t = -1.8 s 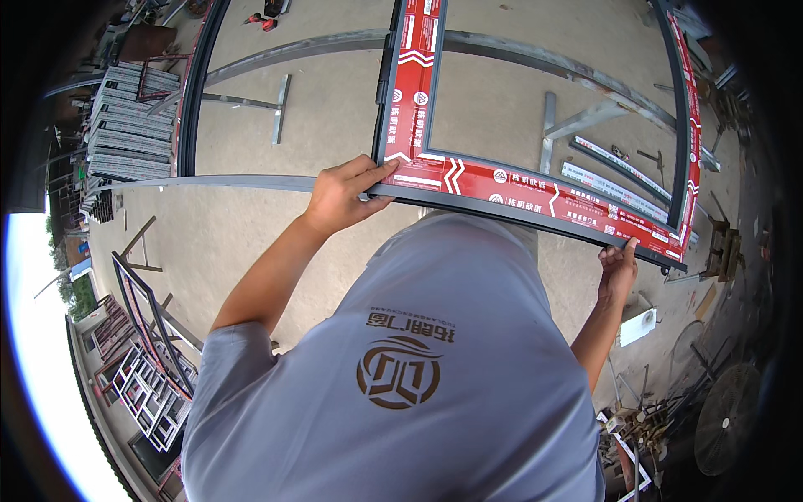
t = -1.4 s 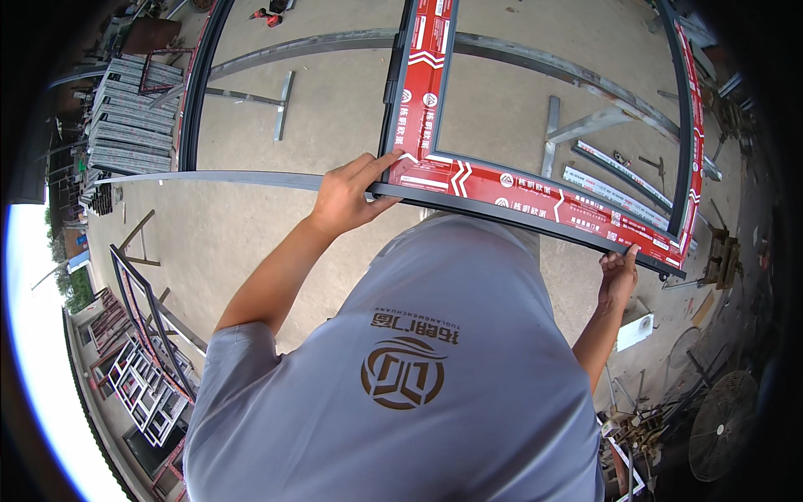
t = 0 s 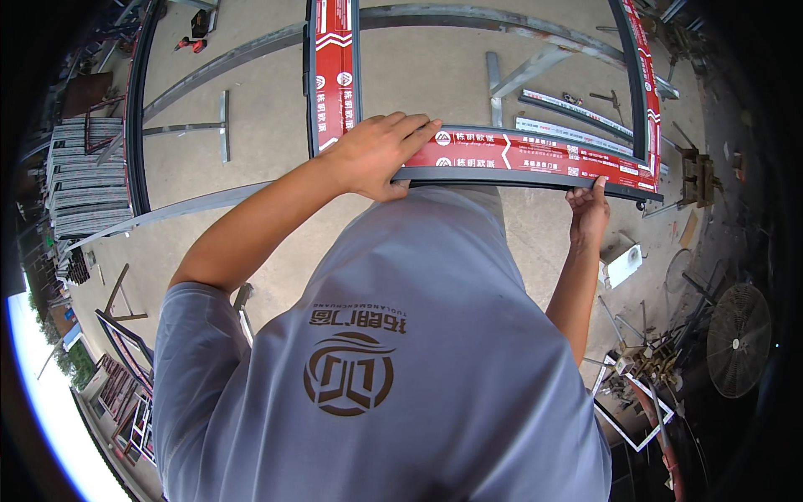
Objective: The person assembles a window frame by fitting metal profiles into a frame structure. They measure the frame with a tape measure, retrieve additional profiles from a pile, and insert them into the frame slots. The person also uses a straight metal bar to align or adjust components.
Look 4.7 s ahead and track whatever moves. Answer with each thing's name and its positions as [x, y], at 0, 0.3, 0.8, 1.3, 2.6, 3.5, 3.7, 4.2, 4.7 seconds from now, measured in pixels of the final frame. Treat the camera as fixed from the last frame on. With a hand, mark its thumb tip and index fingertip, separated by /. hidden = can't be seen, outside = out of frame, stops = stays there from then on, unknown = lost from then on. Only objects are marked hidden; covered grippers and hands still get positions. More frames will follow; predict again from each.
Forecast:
long dark gray metal profile strip: [345, 178] [345, 177] [389, 173] [389, 173] [413, 172] [298, 184] [304, 181] [305, 198] [276, 172]
left hand: [400, 180]/[437, 124] [400, 179]/[437, 124] [398, 176]/[436, 121] [398, 177]/[438, 123] [423, 177]/[464, 121] [192, 188]/[179, 209] [193, 191]/[205, 187] [212, 210]/[228, 204] [177, 212]/[209, 178]
right hand: [603, 178]/[588, 192] [598, 177]/[583, 190] [544, 179]/[574, 129] [541, 183]/[568, 134] [540, 179]/[569, 132] [547, 179]/[574, 131] [548, 178]/[574, 131] [566, 188]/[580, 169] [573, 195]/[582, 179]

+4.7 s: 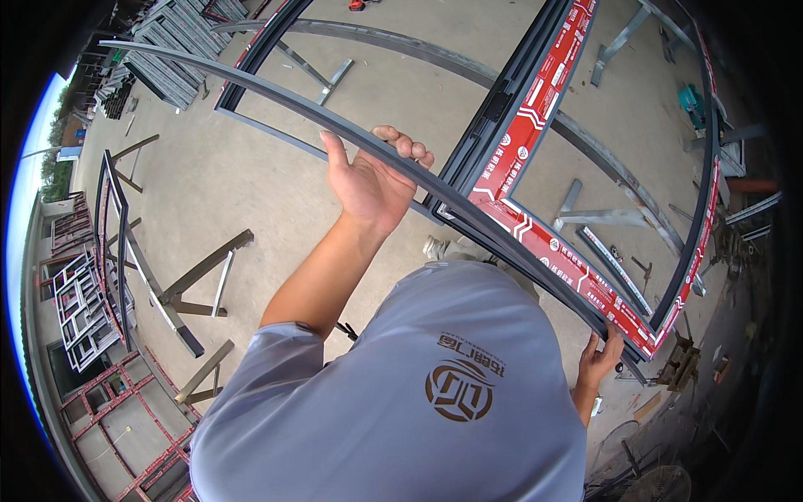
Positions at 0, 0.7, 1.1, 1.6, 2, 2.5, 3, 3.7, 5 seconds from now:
long dark gray metal profile strip: [420, 174] [417, 156] [424, 159] [432, 148] [483, 196] [559, 309] [590, 326] [588, 419] [483, 499]
left hand: [321, 133]/[392, 137] [337, 120]/[411, 142] [362, 134]/[435, 156] [386, 116]/[429, 119] [406, 104]/[442, 111] [483, 29]/[500, 48] [695, 258]/[687, 279] [653, 446]/[646, 449] outside
right hand: [596, 331]/[609, 323] [603, 350]/[608, 347] [596, 338]/[604, 328] [605, 355]/[606, 352] [600, 377]/[603, 376] [550, 389]/[554, 393] [479, 464]/[481, 465] [442, 494]/[445, 496] [437, 491]/[439, 495]

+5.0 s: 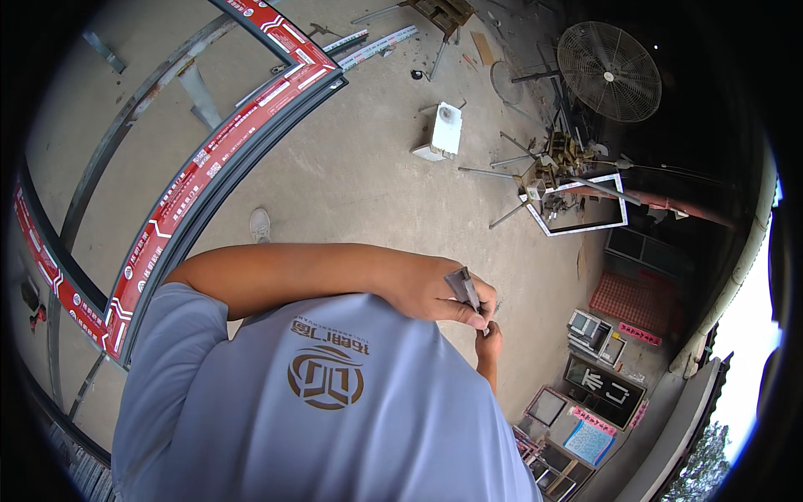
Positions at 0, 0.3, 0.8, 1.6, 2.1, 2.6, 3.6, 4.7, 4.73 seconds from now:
long dark gray metal profile strip: [481, 310] [470, 321] [472, 324] [467, 358] [482, 322] [502, 285] [531, 335] [580, 273] [580, 271]
left hand: [478, 329]/[479, 328] [480, 331]/[488, 325] [470, 354]/[488, 322] [484, 419]/[508, 389] [519, 368]/[513, 347] [468, 53]/[452, 67] [512, 277]/[503, 262] [570, 276]/[565, 271] [570, 275]/[565, 270]
right hand: [479, 329]/[484, 326] [475, 332]/[478, 328] [472, 333]/[478, 323] [480, 353]/[479, 335] [501, 347]/[489, 322] [507, 321]/[503, 317] [534, 323]/[531, 321] [529, 343]/[528, 340] [530, 344]/[530, 340]

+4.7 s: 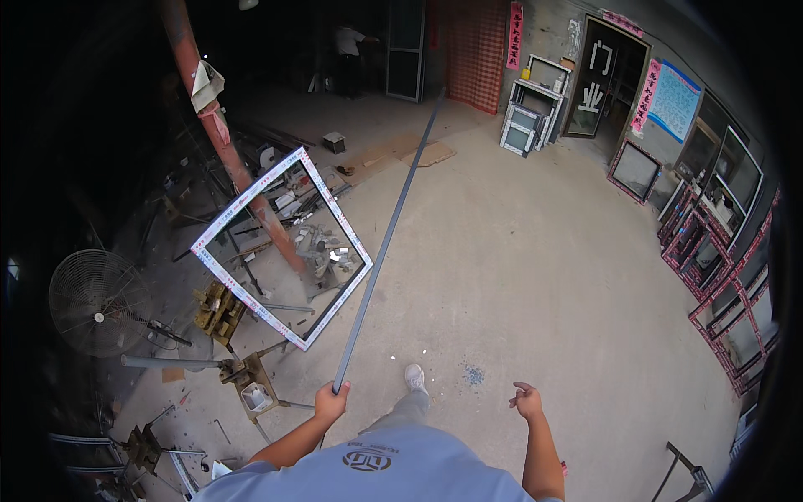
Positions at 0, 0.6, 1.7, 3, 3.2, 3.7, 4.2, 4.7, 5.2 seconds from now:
long dark gray metal profile strip: [353, 335] [358, 242] [357, 155] [336, 121] [333, 120] [318, 115] [295, 119] [289, 102] [288, 102]
left hand: [350, 385]/[342, 397] [364, 257]/[361, 273] [362, 155]/[359, 166] [339, 119]/[338, 127] [335, 119]/[334, 124] [322, 112]/[322, 118] [298, 117]/[299, 121] [292, 101]/[292, 104] [294, 95]/[294, 96]
right hand: [516, 403]/[511, 395] [510, 365]/[508, 365] [482, 198]/[480, 200] [418, 119]/[418, 121] [412, 123]/[413, 126] [369, 101]/[368, 102] [350, 103]/[351, 105] [290, 98]/[290, 103] [283, 107]/[284, 107]

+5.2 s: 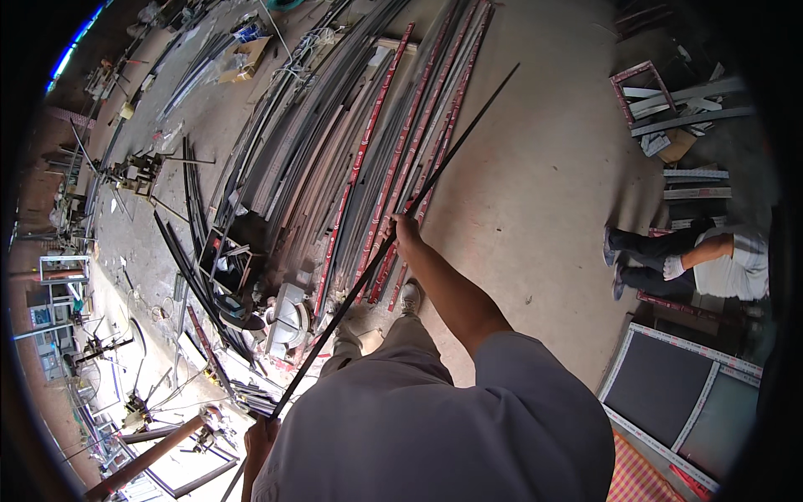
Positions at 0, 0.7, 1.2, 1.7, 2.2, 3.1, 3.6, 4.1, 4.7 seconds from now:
long dark gray metal profile strip: [355, 291] [376, 247] [368, 245] [349, 257] [361, 256] hidden hidden hidden hidden
left hand: [276, 421]/[270, 424] [283, 444]/[277, 451] [282, 434]/[275, 441] [298, 377]/[290, 377] [323, 356]/[312, 362] [314, 404]/[313, 405] [334, 396]/[331, 392] [334, 420]/[330, 422] [305, 408]/[306, 403]
right hand: [393, 217]/[391, 221] [392, 192]/[392, 190] [388, 184]/[390, 188] [349, 235]/[358, 231] [365, 229]/[369, 226] [396, 239]/[395, 242] [393, 261]/[392, 264] [398, 280]/[400, 283] [394, 294]/[393, 283]

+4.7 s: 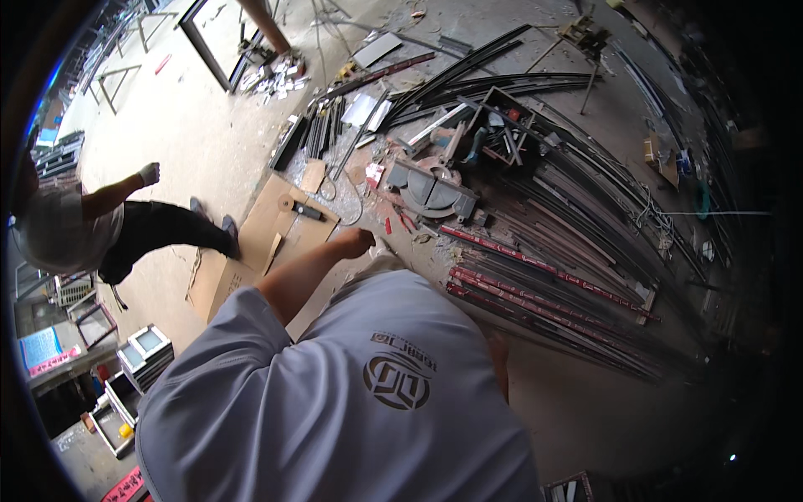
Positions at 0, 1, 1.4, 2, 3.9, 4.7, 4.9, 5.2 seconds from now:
left hand: [367, 247]/[372, 247] [291, 301]/[288, 304] [250, 147]/[247, 151] [311, 65]/[310, 69] outside outside outside outside
right hand: [484, 340]/[489, 334] [410, 196]/[412, 191] [396, 135]/[402, 136] [443, 152]/[443, 159] [485, 64]/[480, 65] [461, 34]/[458, 38] [454, 34]/[451, 41] [451, 21]/[448, 27]

